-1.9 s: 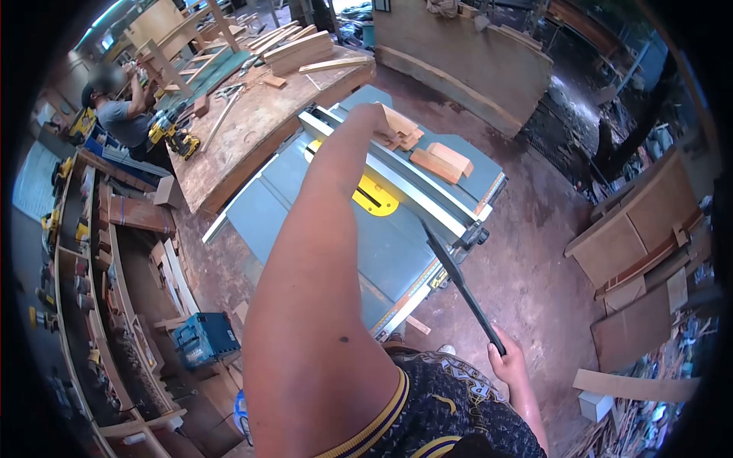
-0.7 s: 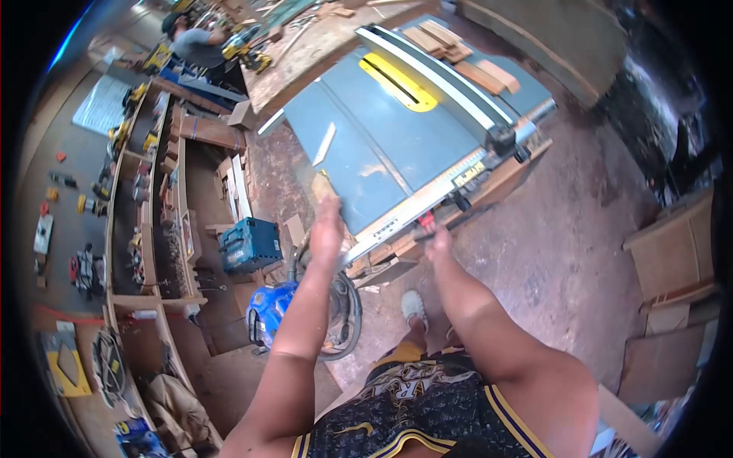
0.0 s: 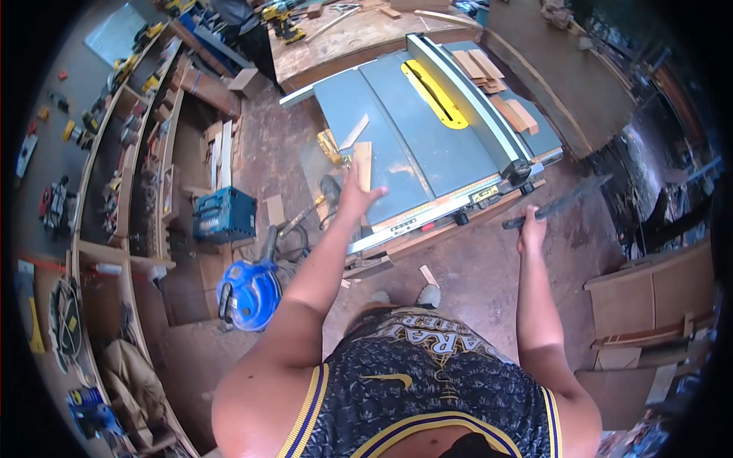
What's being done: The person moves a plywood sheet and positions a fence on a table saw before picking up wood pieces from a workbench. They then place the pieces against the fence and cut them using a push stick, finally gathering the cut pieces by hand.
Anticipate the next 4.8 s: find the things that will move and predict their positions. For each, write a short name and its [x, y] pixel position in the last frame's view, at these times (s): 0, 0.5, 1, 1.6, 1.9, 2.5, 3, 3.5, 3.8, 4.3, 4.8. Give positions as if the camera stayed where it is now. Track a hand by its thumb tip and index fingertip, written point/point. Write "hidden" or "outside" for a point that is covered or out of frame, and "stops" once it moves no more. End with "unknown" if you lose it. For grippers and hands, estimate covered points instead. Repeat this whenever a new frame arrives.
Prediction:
black plastic push stick: [558, 204] [554, 151] [558, 156] [540, 146] [552, 146] [554, 118] [553, 113] [552, 109] [544, 109] [529, 70] [486, 78]
DeWalt table saw on wooden stand: [424, 128] [425, 122] [426, 118] [420, 111] [424, 116] [436, 109] [437, 109] [435, 112] [432, 110] [457, 86] [457, 86]
flat light wooden block: [362, 165] [353, 157] [352, 150] [335, 133] [334, 136] [332, 138] [333, 140] [332, 143] [332, 142] [348, 133] [348, 133]
left hand: [382, 187]/[352, 160] [368, 168]/[350, 167] [365, 165]/[347, 165] [345, 143]/[336, 142] [343, 147]/[334, 146] [343, 146]/[333, 151] [346, 146]/[335, 151] [347, 148]/[334, 153] [347, 146]/[331, 157] [544, 75]/[528, 68] [503, 89]/[496, 92]
right hand: [528, 205]/[531, 207] [524, 167]/[527, 169] [524, 169]/[528, 173] [504, 161]/[507, 166] [523, 164]/[525, 170] [547, 144]/[551, 144] [546, 138]/[549, 137] [546, 130]/[548, 130] [544, 132]/[545, 132] [558, 101]/[554, 100] [542, 76]/[531, 73]

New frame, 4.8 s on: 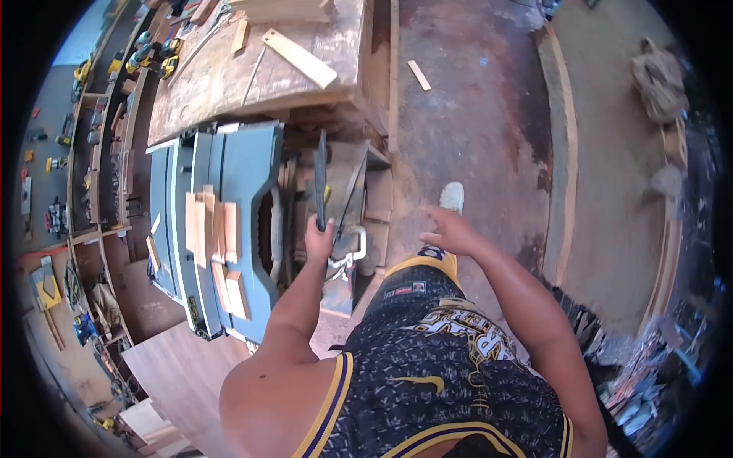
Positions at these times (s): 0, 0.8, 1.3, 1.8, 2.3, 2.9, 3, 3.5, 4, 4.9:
black plastic push stick: [321, 189] [374, 189] [428, 193] [452, 210] [491, 158] [493, 133] [486, 135] [445, 169] [415, 178] [385, 219]
left hand: [333, 221]/[323, 219] [387, 189]/[385, 193] [434, 188]/[437, 188] [455, 205]/[457, 203] [509, 150]/[504, 152] [513, 151]/[492, 155] [507, 173]/[487, 177] [461, 271]/[449, 273] [445, 276]/[431, 278] [375, 220]/[374, 223]
right hand: [422, 237]/[426, 208] [456, 89]/[440, 86] [484, 148]/[465, 140] [518, 217]/[502, 209] [551, 154]/[531, 154] [534, 120]/[518, 117] [527, 125]/[513, 121] [493, 172]/[478, 161] [464, 176]/[448, 164] [448, 230]/[429, 217]

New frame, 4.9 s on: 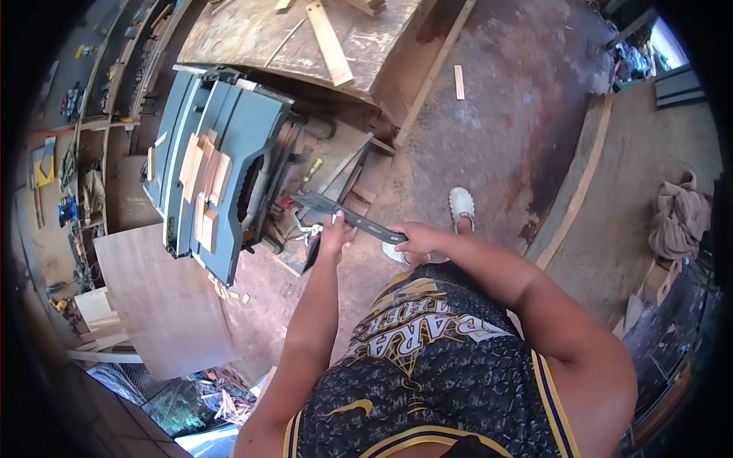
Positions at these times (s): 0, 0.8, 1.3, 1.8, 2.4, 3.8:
black plastic push stick: [349, 218] [379, 179] [392, 221] [401, 225] [370, 241] hidden
left hand: [341, 215]/[342, 215] [387, 179]/[378, 178] [404, 221]/[400, 221] [417, 220]/[413, 225] [363, 255]/[367, 254] [205, 266]/[207, 263]
right hand: [396, 250]/[387, 232] [438, 219]/[424, 199] [432, 251]/[433, 242] [453, 249]/[453, 243] [412, 264]/[419, 259] [260, 251]/[271, 242]

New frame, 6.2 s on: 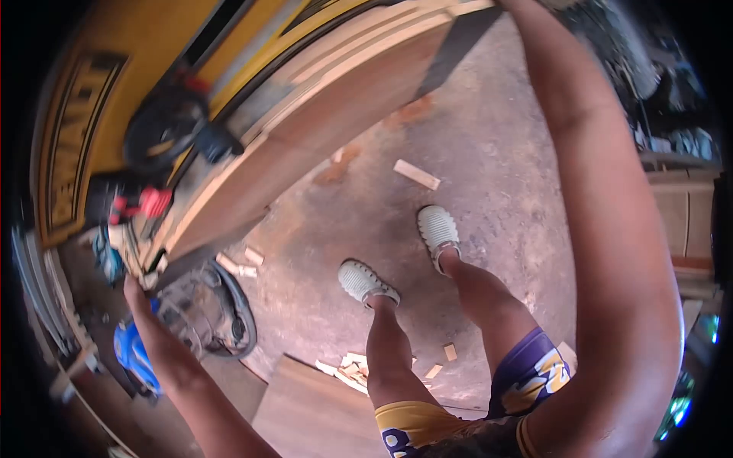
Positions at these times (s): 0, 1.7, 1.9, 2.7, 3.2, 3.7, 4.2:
black plastic push stick: hidden outside [645, 27] hidden hidden hidden hidden

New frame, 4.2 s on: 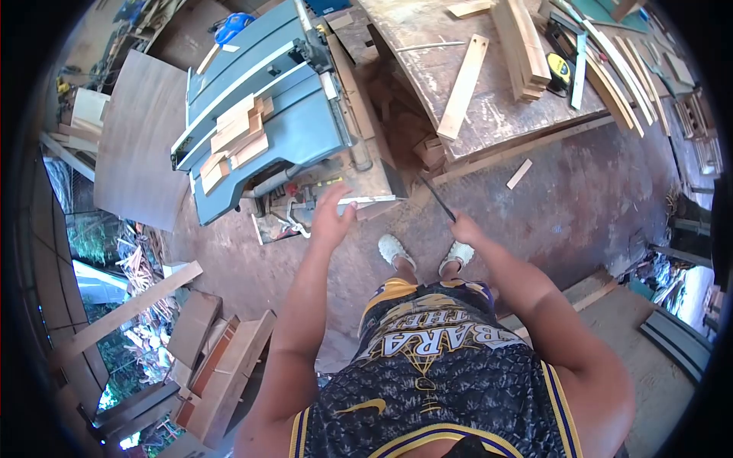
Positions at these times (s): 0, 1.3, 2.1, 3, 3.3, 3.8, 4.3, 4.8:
black plastic push stick: [440, 202] [354, 200] [325, 205] stops
short pale wood piece: hidden hidden hidden hidden hidden hidden [388, 117] [402, 144]
left hand: [354, 206]/[351, 191] [337, 149]/[334, 136] [378, 180]/[379, 161] [385, 158]/[379, 155] [386, 157]/[380, 155] [386, 155]/[381, 153] [379, 163]/[384, 152] [391, 169]/[386, 155]
right hand: [448, 222]/[450, 214] [400, 232]/[387, 219] [385, 130]/[386, 127] [383, 122]/[383, 120] [382, 120]/[381, 115] [385, 119]/[384, 114] [387, 126]/[385, 120] [403, 161]/[408, 145]

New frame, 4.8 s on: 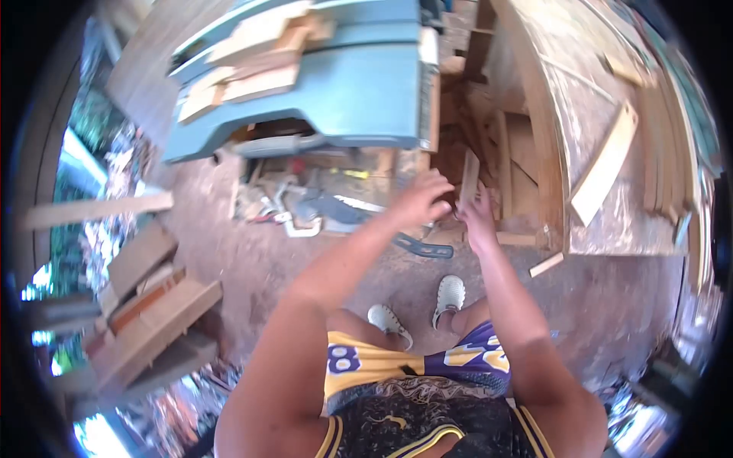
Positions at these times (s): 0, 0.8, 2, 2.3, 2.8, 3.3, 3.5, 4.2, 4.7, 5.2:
DeWalt table saw on wooden stand: [304, 63] [304, 63] [304, 63] [304, 63] [304, 63] [304, 63] [312, 44] [324, 39] [321, 54] [319, 52]
short pale wood piece: [468, 180] [268, 230] [621, 130] stops
left hand: [445, 207]/[447, 185] [237, 313]/[241, 302] [192, 242]/[196, 236] [177, 195]/[180, 192] [165, 178]/[170, 175] [187, 105]/[192, 103] [208, 47]/[216, 43] outside outside outside
right hand: [461, 203]/[474, 184] [289, 254]/[300, 235] [615, 155]/[620, 158] [470, 177]/[507, 182] [262, 231]/[269, 229] [217, 196]/[224, 199] [179, 157]/[196, 160] [186, 151]/[199, 178] [190, 162]/[205, 180] [186, 156]/[200, 174]

